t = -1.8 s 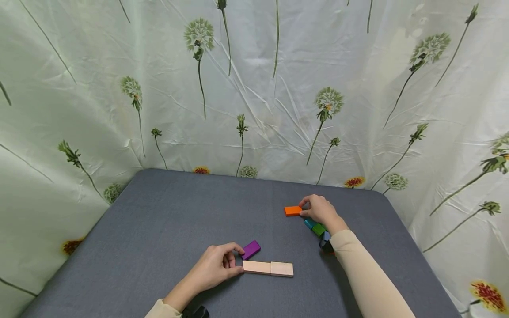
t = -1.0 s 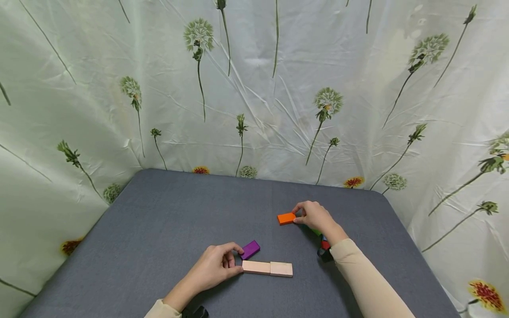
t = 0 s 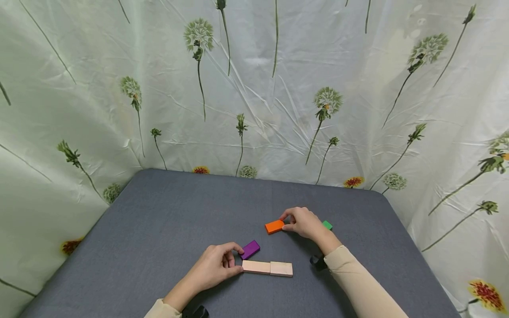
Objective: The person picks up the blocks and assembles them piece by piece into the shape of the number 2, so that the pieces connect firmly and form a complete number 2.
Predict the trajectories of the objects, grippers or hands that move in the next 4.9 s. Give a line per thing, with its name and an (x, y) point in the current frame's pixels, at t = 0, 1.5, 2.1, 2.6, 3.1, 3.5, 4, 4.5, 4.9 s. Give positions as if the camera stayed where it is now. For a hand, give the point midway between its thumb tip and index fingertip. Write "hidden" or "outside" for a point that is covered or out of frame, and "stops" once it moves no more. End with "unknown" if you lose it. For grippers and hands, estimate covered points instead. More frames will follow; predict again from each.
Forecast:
orange rectangular block: (274, 227) (265, 238) stops
right hand: (280, 226) (269, 236) (268, 236) (268, 236) (268, 236) (269, 235) (276, 233) (286, 231) (295, 228)

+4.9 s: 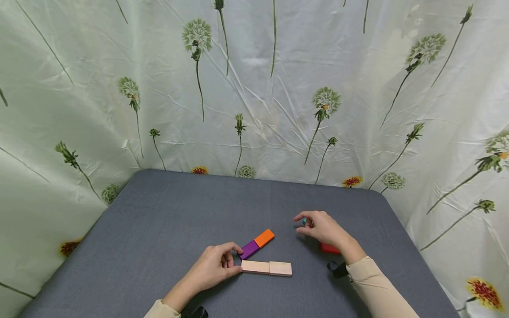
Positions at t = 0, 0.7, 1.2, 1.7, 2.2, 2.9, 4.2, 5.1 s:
teal square block: (305, 221) (305, 221) (305, 221) (309, 222) (305, 221) (298, 221) (286, 222) (283, 223)
right hand: (294, 228) (308, 225) (312, 227) (311, 227) (307, 227) (300, 224) (287, 225) (283, 223)

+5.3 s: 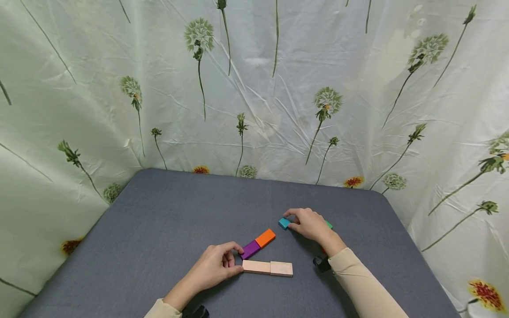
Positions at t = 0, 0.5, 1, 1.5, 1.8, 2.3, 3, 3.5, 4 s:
right hand: (284, 223) (283, 226) (280, 230) (279, 232) (279, 233) (279, 233) (280, 234) (282, 232) (291, 229)

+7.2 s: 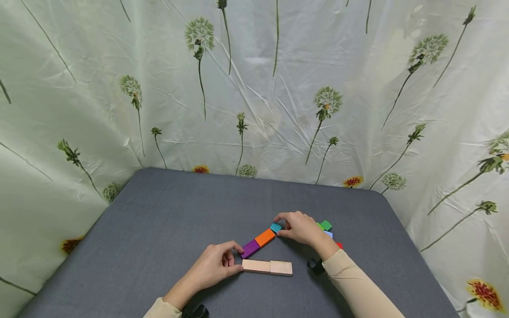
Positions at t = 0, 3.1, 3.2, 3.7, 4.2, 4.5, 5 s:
lime green square block: (320, 226) (311, 224) (308, 222) (301, 219) (297, 218) (294, 217) (291, 217)
right hand: (273, 230) (310, 228) (308, 226) (300, 223) (295, 221) (293, 220) (290, 220)

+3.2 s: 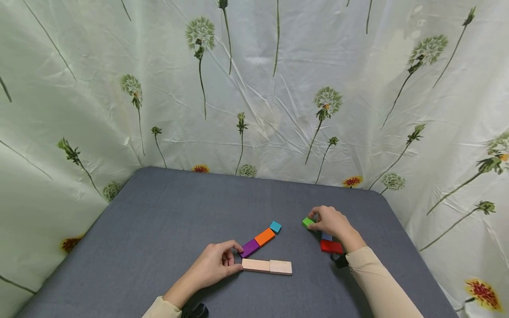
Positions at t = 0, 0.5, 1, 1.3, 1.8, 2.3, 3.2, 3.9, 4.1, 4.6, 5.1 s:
lime green square block: (308, 222) (301, 219) (296, 218) (294, 216) (291, 217) (287, 216) (286, 216) (280, 215) stops
right hand: (307, 226) (300, 222) (295, 221) (293, 220) (289, 219) (285, 218) (287, 219) (281, 218) stops

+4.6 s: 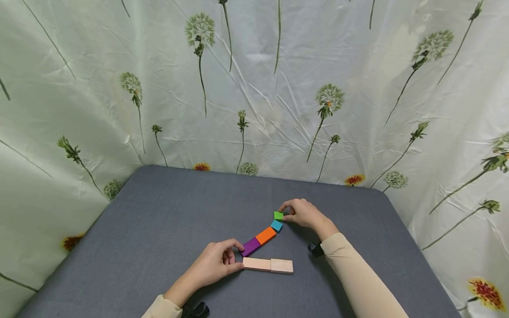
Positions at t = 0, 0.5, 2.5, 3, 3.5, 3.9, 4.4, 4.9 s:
dark green square block: hidden hidden (326, 224) (326, 224) (326, 223) (326, 223) (319, 218) (310, 212)
right hand: (280, 218) (280, 218) (312, 217) (326, 223) (329, 227) (328, 227) (320, 221) (310, 214)

